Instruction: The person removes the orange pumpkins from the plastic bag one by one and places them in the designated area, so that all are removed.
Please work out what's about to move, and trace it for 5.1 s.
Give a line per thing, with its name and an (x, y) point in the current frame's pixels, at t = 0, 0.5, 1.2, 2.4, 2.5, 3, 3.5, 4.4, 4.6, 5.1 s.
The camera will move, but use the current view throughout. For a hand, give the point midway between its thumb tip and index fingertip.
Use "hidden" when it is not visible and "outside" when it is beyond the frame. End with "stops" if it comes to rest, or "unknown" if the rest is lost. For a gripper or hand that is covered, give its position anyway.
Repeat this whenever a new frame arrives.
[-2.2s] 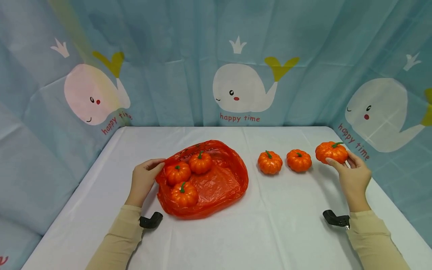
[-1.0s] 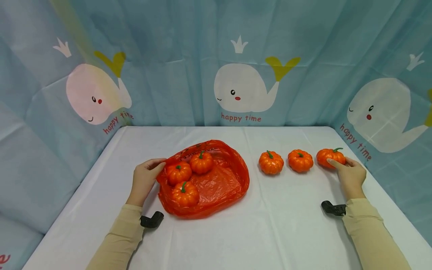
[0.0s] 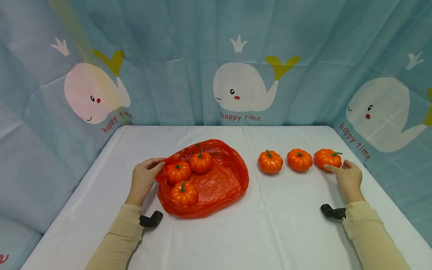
small orange pumpkin: (184, 194) (184, 194) (184, 194) (184, 194) (184, 194) (184, 194) (185, 193) (185, 192) (189, 189) (204, 182)
right hand: (338, 163) (314, 164) (256, 177) (194, 187) (191, 187) (183, 190) (180, 190) (181, 190) (184, 187) (201, 178)

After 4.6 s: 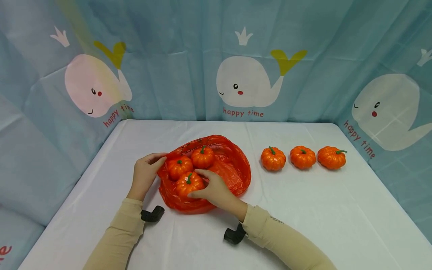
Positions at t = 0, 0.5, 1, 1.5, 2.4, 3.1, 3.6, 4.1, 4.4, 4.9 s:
small orange pumpkin: (190, 185) (206, 178) (226, 176) (246, 175) (274, 179) (280, 183) (283, 187) stops
right hand: (185, 183) (203, 174) (224, 172) (246, 172) (276, 175) (282, 181) (285, 183) unknown

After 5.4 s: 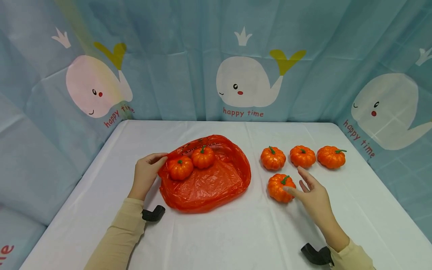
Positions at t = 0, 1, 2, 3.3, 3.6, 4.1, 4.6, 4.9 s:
small orange pumpkin: (203, 157) (203, 157) (203, 157) (204, 157) (208, 157) (212, 161) (224, 165) (232, 165)
right hand: (288, 177) (235, 164) (204, 157) (200, 154) (205, 154) (210, 158) (222, 164) (231, 164)

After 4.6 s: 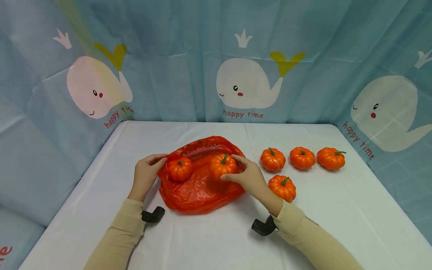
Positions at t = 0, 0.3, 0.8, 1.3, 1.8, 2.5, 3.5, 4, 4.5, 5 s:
small orange pumpkin: (223, 167) (232, 166) (253, 163) (277, 161) (299, 163) (318, 175) (318, 187) (317, 187) stops
right hand: (222, 165) (231, 165) (254, 162) (281, 159) (304, 162) (325, 175) (323, 185) (322, 185) (327, 181) (290, 164)

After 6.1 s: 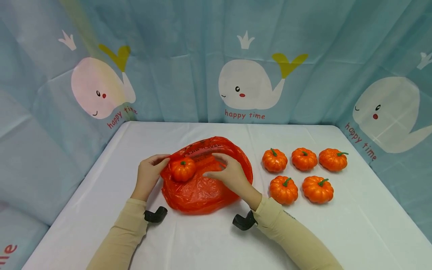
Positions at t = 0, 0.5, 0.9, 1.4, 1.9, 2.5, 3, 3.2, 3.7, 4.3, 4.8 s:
small orange pumpkin: (183, 169) (183, 169) (183, 169) (183, 169) (189, 168) (211, 162) (236, 159) (250, 159) (281, 158) (326, 164) (350, 173)
right hand: (202, 164) (188, 165) (183, 165) (180, 166) (187, 167) (209, 161) (237, 159) (252, 159) (286, 158) (334, 166) (359, 174)

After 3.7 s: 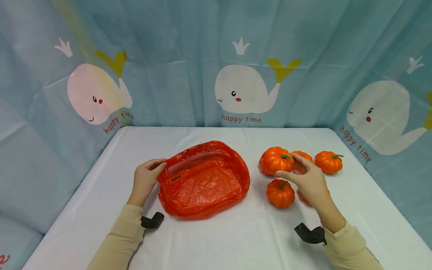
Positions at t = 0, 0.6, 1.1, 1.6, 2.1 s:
small orange pumpkin: (277, 161) (322, 166) (345, 175) (346, 181) (347, 186)
right hand: (282, 161) (329, 168) (354, 176) unknown

